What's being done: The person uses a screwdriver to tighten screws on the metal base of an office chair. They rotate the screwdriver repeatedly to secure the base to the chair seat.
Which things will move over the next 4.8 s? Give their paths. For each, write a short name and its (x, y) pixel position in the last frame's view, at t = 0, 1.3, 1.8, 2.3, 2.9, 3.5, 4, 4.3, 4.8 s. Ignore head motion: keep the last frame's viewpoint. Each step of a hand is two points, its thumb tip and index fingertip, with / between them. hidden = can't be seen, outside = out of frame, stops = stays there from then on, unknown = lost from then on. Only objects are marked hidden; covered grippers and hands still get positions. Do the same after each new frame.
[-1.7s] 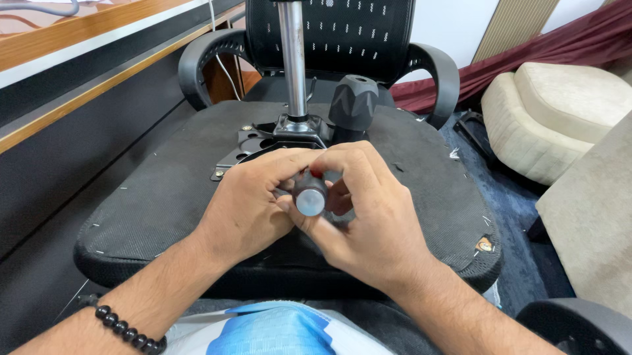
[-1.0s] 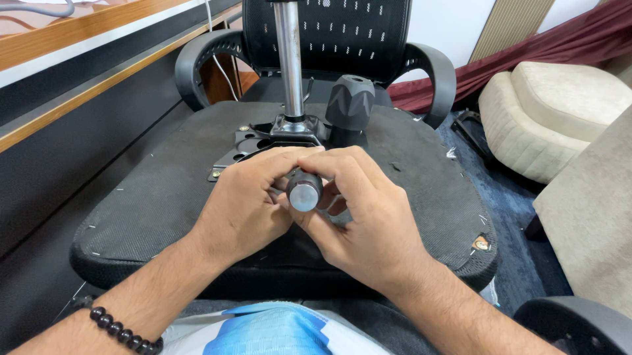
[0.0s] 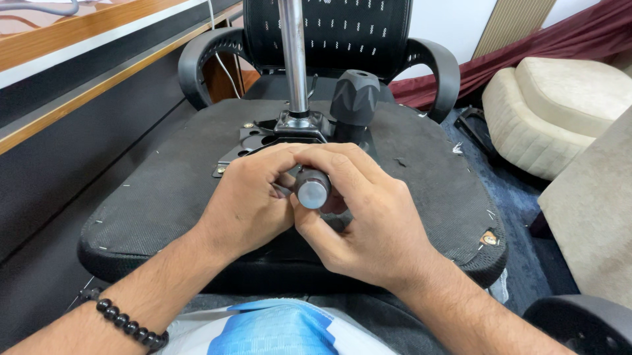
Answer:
black and red screwdriver: (312, 188) (292, 185) (288, 180) (301, 181) (306, 185) (304, 180) (306, 184) stops
left hand: (326, 192)/(325, 160) (325, 184)/(312, 135) (307, 182)/(309, 168) (318, 187)/(322, 150) (321, 186)/(321, 160) (326, 186)/(325, 150) (321, 189)/(323, 150) (322, 189)/(324, 152) (322, 189)/(327, 153)
right hand: (301, 205)/(297, 152) (294, 205)/(304, 159) (295, 202)/(293, 151) (292, 198)/(307, 155) (292, 196)/(311, 152) (297, 198)/(309, 150) (299, 199)/(311, 153) (296, 202)/(304, 150) (297, 198)/(305, 152)

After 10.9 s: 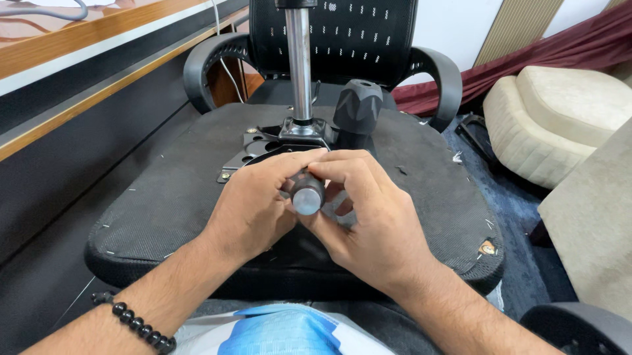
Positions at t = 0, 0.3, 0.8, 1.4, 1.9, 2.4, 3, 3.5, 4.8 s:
left hand: (320, 197)/(324, 150) (321, 197)/(324, 159) (321, 192)/(321, 150) (317, 202)/(315, 179) (326, 203)/(329, 164) (324, 201)/(329, 164) (319, 200)/(326, 160) (316, 197)/(315, 179) (315, 197)/(323, 173)
right hand: (298, 205)/(312, 163) (301, 210)/(303, 165) (299, 207)/(316, 167) (300, 215)/(302, 166) (303, 212)/(308, 169) (296, 214)/(309, 178) (297, 214)/(310, 170) (298, 211)/(305, 165) (299, 218)/(299, 170)

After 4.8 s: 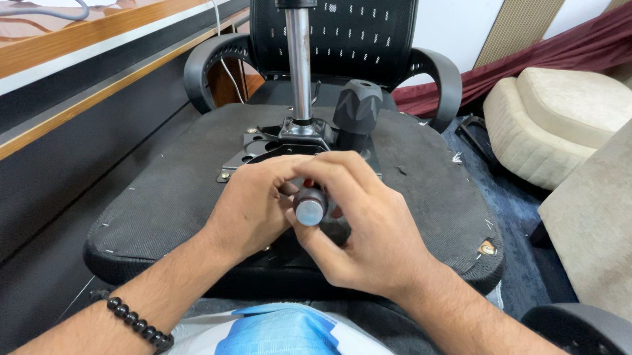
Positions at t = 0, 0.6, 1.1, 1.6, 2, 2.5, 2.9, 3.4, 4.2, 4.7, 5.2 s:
black and red screwdriver: (310, 204) (316, 202) (299, 196) (297, 206) (301, 207) (320, 203) (323, 196) (317, 208) (314, 208) (311, 210) (314, 203)
left hand: (316, 196)/(325, 172) (320, 200)/(328, 163) (319, 192)/(327, 159) (318, 193)/(326, 160) (324, 198)/(329, 162) (327, 199)/(324, 158) (321, 202)/(322, 168) (322, 206)/(327, 172) (323, 210)/(321, 185) (318, 204)/(328, 173) (315, 192)/(316, 160)
right hand: (301, 218)/(301, 169) (299, 216)/(306, 168) (297, 213)/(302, 168) (290, 215)/(303, 173) (292, 220)/(306, 176) (292, 208)/(320, 175) (306, 214)/(323, 176) (306, 218)/(301, 176) (291, 219)/(309, 180) (289, 217)/(313, 183) (293, 212)/(310, 172)

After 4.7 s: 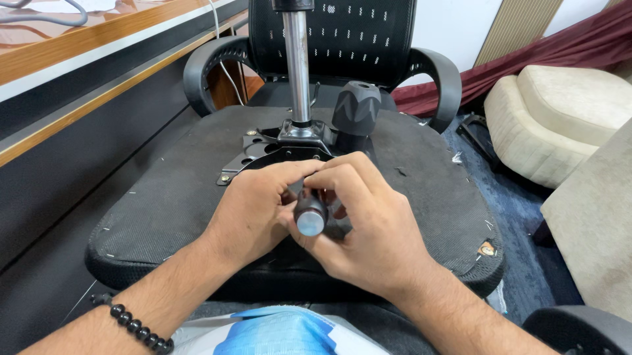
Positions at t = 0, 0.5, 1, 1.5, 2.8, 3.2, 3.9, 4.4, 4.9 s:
black and red screwdriver: (310, 211) (313, 204) (316, 200) (311, 200) (315, 203) (307, 202) (314, 200) (300, 201) (321, 198)
left hand: (317, 206)/(327, 175) (314, 194)/(314, 161) (315, 202)/(321, 161) (320, 208)/(329, 166) (311, 202)/(307, 168) (313, 198)/(313, 168) (313, 198)/(314, 162) (311, 194)/(315, 155) (312, 204)/(316, 160)
right hand: (288, 219)/(312, 184) (292, 213)/(309, 173) (293, 212)/(324, 176) (299, 224)/(312, 180) (287, 211)/(311, 179) (298, 220)/(305, 178) (290, 208)/(323, 179) (291, 214)/(306, 173) (288, 207)/(328, 178)

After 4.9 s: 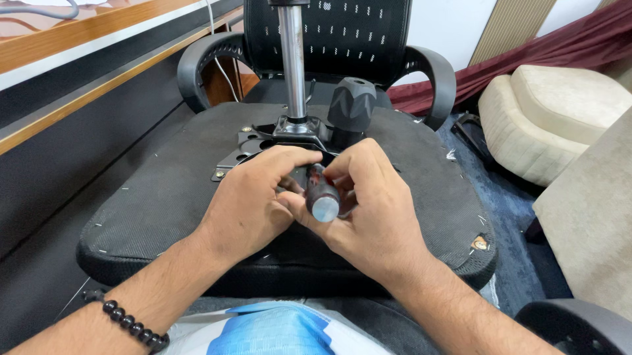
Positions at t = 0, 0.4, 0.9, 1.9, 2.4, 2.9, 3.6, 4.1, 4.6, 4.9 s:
black and red screwdriver: (321, 194) (301, 201) (312, 199) (326, 196) (318, 200) (314, 214) (334, 195) (416, 153) (428, 106) (419, 114)
left hand: (312, 200)/(316, 156) (313, 195)/(317, 152) (317, 201)/(321, 162) (313, 196)/(315, 152) (322, 204)/(332, 165) (315, 202)/(328, 159) (307, 186)/(290, 130) (310, 184)/(276, 145) (319, 162)/(287, 158) (328, 151)/(309, 169)
right hand: (288, 203)/(328, 174) (284, 208)/(316, 178) (288, 210)/(318, 172) (286, 206)/(341, 184) (288, 207)/(316, 171) (292, 229)/(300, 190) (302, 191)/(318, 165) (383, 128)/(377, 142) (402, 86)/(407, 87) (397, 91)/(382, 102)

